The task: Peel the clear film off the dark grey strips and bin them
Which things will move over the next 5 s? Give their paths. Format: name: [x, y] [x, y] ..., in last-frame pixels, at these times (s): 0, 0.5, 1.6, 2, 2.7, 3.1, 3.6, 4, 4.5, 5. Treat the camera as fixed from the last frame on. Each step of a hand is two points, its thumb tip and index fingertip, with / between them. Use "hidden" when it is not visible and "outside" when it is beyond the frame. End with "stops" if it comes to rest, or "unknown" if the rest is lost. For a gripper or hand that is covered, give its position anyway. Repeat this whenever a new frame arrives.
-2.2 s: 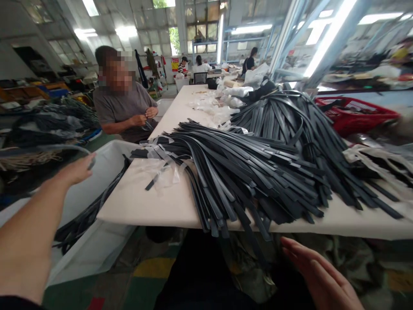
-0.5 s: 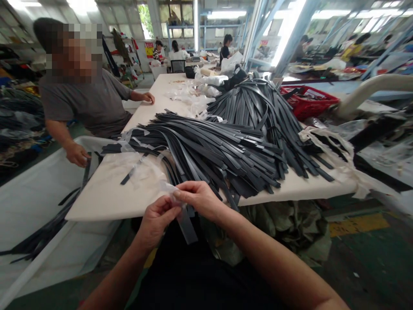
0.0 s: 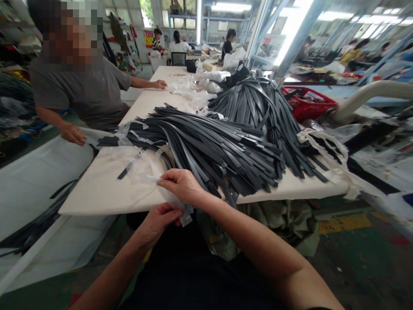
clear film sleeve: [169, 195] [167, 192] [176, 162] [189, 180] [175, 178] [181, 184] [180, 188] [174, 180] [163, 168] [205, 10]
dark grey strip: hidden [175, 149] [250, 228] [260, 269] [246, 230] [235, 236] [242, 236] [240, 237] [235, 241] [234, 172]
left hand: [183, 214]/[183, 215] [180, 210]/[180, 218] [194, 165]/[197, 163] [219, 191]/[214, 193] [192, 183]/[196, 183] [204, 192]/[202, 193] [213, 211]/[211, 213] [218, 219]/[216, 221] [182, 188]/[182, 185] [214, 84]/[213, 86]
right hand: [156, 185]/[156, 187] [182, 167]/[179, 164] [260, 244]/[258, 251] [280, 294]/[271, 277] [252, 233]/[239, 226] [239, 239]/[227, 233] [248, 241]/[239, 220] [250, 242]/[242, 221] [266, 270]/[249, 258] [245, 218]/[231, 209]

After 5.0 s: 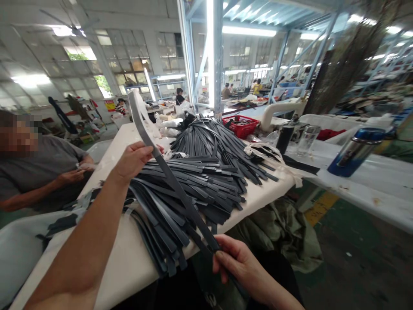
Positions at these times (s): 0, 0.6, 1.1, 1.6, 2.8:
clear film sleeve: [134, 103] [170, 180] [183, 193] [184, 197] [185, 247]
dark grey strip: [190, 209] [215, 249] [213, 246] [222, 256] [194, 277]
left hand: [152, 147]/[153, 147] [189, 206]/[188, 209] [207, 232]/[209, 236] [214, 241]/[213, 241] [177, 199]/[180, 194]
right hand: [213, 252]/[204, 246] [233, 272]/[242, 298] [217, 255]/[217, 268] [228, 269]/[226, 275] outside

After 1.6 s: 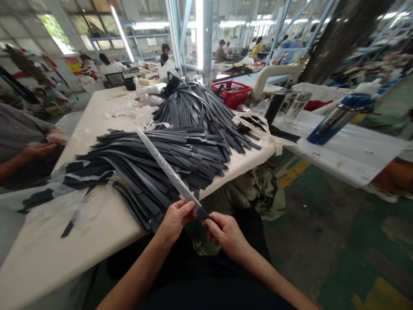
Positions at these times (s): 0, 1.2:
clear film sleeve: [165, 165] [167, 209]
dark grey strip: [201, 214] [174, 231]
left hand: [194, 202]/[194, 203] [157, 167]/[161, 163]
right hand: [206, 223]/[204, 228] [202, 252]/[196, 263]

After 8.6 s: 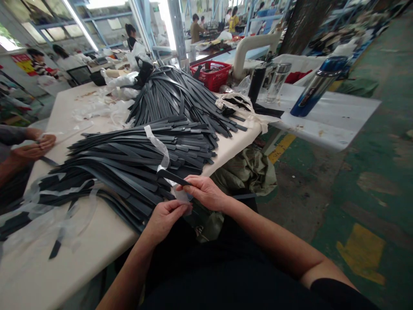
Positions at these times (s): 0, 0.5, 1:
dark grey strip: [181, 181] [202, 197] [202, 187]
left hand: [190, 206]/[191, 206] [180, 184]/[178, 186] [190, 187]/[190, 187]
right hand: [183, 185]/[177, 192] [206, 200]/[206, 214] [192, 194]/[192, 194]

